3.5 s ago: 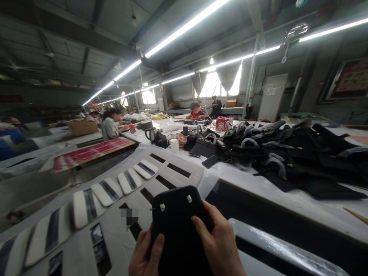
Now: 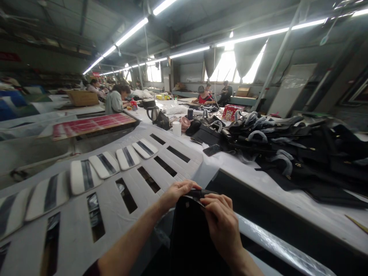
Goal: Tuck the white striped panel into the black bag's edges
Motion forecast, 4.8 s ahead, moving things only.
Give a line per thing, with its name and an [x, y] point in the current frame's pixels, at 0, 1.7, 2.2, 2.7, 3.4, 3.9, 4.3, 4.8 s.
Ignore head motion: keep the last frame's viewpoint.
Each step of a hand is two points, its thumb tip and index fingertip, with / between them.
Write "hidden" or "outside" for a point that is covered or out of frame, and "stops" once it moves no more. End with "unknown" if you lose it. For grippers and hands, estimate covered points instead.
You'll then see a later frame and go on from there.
black handbag with metal feet: [193, 236] [206, 252] [206, 249] [199, 235] [198, 232] [197, 230] [199, 225] [197, 227]
left hand: [194, 184]/[202, 190] [212, 215]/[217, 197] [199, 186]/[209, 189] [195, 196]/[197, 188] [196, 195]/[195, 190] [197, 195]/[195, 189] [196, 192]/[195, 189] [176, 185]/[186, 188]
right hand: [206, 206]/[203, 212] [222, 275]/[208, 272] [225, 238]/[224, 227] [216, 224]/[223, 230] [218, 222]/[224, 233] [211, 216]/[217, 221] [217, 199]/[215, 195] [214, 199]/[213, 198]

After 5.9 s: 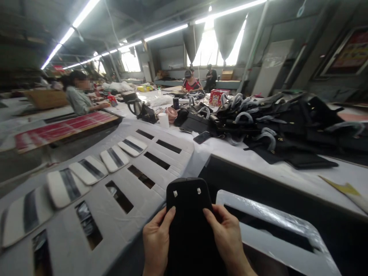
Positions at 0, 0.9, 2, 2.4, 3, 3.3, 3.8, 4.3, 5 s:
black handbag with metal feet: [190, 228] [196, 210] hidden hidden [197, 222] [194, 224] [198, 223] [201, 224] [199, 217]
right hand: [205, 208]/[204, 209] [206, 201]/[216, 213] unknown

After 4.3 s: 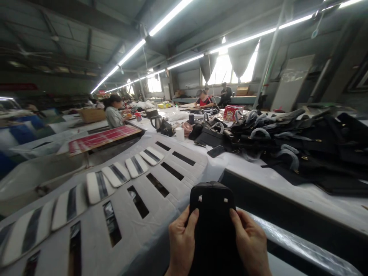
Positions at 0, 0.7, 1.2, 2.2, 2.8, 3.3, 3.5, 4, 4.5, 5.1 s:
black handbag with metal feet: [213, 232] [211, 224] [207, 222] [207, 215] [205, 216] [206, 221] [206, 222] [206, 222] [200, 243] [189, 219]
left hand: [198, 211]/[198, 201] [193, 198]/[195, 208] [192, 198]/[190, 196] [192, 193]/[188, 188] [198, 192]/[199, 189] [207, 198]/[206, 197] [208, 198]/[205, 198] [208, 198]/[205, 197] [190, 188]/[186, 188] [156, 187]/[157, 187]
right hand: [231, 211]/[230, 216] [228, 209]/[227, 216] [227, 201]/[227, 213] [222, 194]/[226, 208] [222, 196]/[227, 211] [222, 199]/[229, 215] [222, 199]/[228, 215] [221, 203]/[226, 211] [245, 248]/[244, 234] [243, 253]/[241, 250]

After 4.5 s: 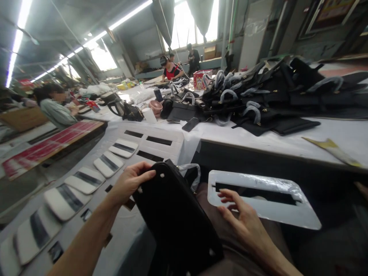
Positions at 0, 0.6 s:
black handbag with metal feet: [175, 219] [162, 201]
left hand: [156, 171]/[154, 172] [121, 182]/[121, 182]
right hand: [217, 205]/[216, 193] [213, 213]/[214, 209]

